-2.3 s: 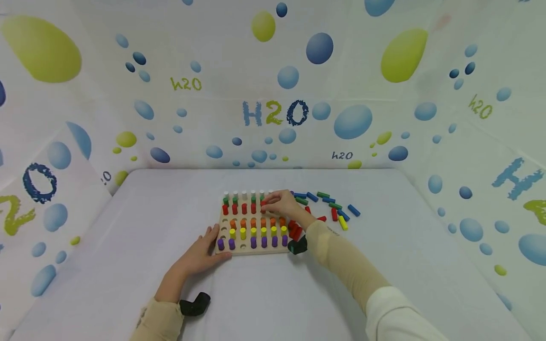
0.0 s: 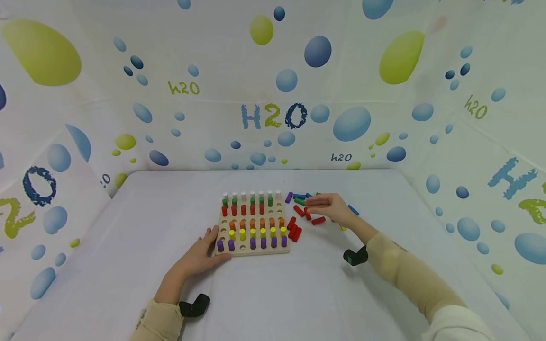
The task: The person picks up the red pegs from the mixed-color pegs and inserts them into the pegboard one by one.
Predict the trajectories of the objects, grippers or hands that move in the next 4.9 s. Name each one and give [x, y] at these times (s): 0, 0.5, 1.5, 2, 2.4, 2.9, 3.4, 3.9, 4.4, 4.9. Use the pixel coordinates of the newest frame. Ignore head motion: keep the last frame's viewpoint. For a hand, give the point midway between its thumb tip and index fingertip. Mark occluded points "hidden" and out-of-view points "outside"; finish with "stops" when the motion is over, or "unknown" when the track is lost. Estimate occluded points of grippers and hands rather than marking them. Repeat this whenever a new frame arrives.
red wooden peg: [318, 221] [318, 221] [319, 221] [323, 222] [322, 222] [318, 219] [319, 214] [315, 210] [305, 204] [287, 203]
right hand: [300, 205] [308, 207] [309, 217] [309, 226] [310, 227] [309, 219] [314, 208] [310, 204] [298, 199] [281, 198]

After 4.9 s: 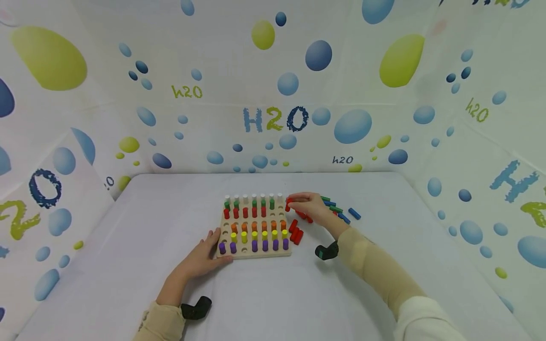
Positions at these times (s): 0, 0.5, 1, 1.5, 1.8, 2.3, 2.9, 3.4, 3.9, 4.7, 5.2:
red wooden peg: [288, 206] [278, 206] [273, 207] stops
right hand: [283, 200] [271, 201] [266, 204] [266, 206] [265, 208] [265, 209] [271, 206] [280, 211] [287, 217] [289, 230] [291, 238]

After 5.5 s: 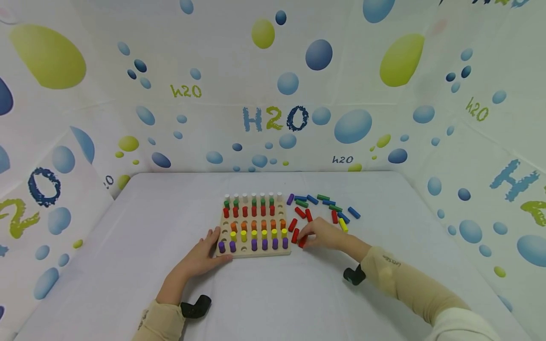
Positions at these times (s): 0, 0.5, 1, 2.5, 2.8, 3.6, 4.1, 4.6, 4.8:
red wooden peg: [303, 241] [305, 243] [307, 243] [311, 230] [309, 227] [297, 220] [293, 216] [290, 214] [289, 213]
right hand: [292, 244] [296, 249] [297, 248] [303, 230] [301, 228] [290, 219] [286, 217] [283, 214] [282, 213]

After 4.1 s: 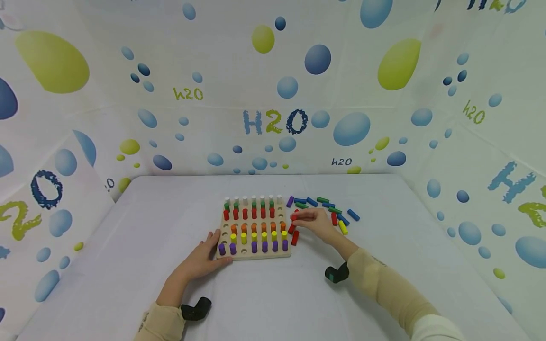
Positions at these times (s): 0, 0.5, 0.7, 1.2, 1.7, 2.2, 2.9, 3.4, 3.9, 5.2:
red wooden peg: [293, 218] [290, 216] [289, 215] [285, 213] stops
right hand: [287, 219] [283, 216] [282, 215] [278, 214] [277, 212] [275, 210] [275, 208] [275, 209] [275, 209] [283, 213]

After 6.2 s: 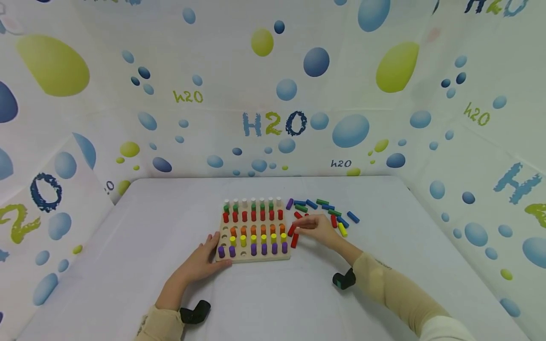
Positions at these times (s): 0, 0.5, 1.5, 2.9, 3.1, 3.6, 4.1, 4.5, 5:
red wooden peg: [294, 241] [294, 241] [295, 241] [303, 238] [304, 235] [305, 230] [304, 229] [299, 228] [294, 225]
right hand: [288, 226] [288, 233] [287, 244] [292, 240] [294, 237] [297, 232] [296, 229] [291, 228] [287, 225]

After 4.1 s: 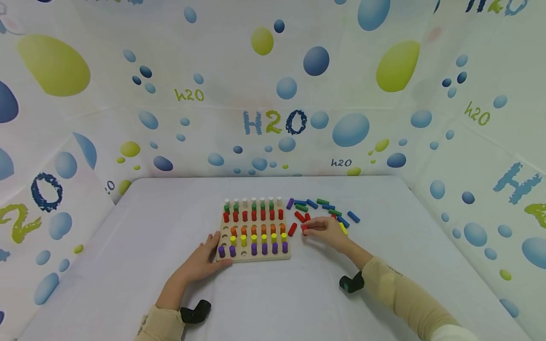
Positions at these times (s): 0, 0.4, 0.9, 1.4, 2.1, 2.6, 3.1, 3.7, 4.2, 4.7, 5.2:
red wooden peg: [305, 228] [299, 227] [295, 224] [289, 223] [279, 219] [268, 218] [261, 218] [251, 217] [241, 216] [234, 218] [227, 218]
right hand: [296, 228] [291, 227] [288, 224] [282, 222] [273, 219] [261, 217] [255, 216] [243, 215] [234, 213] [226, 215] [220, 215]

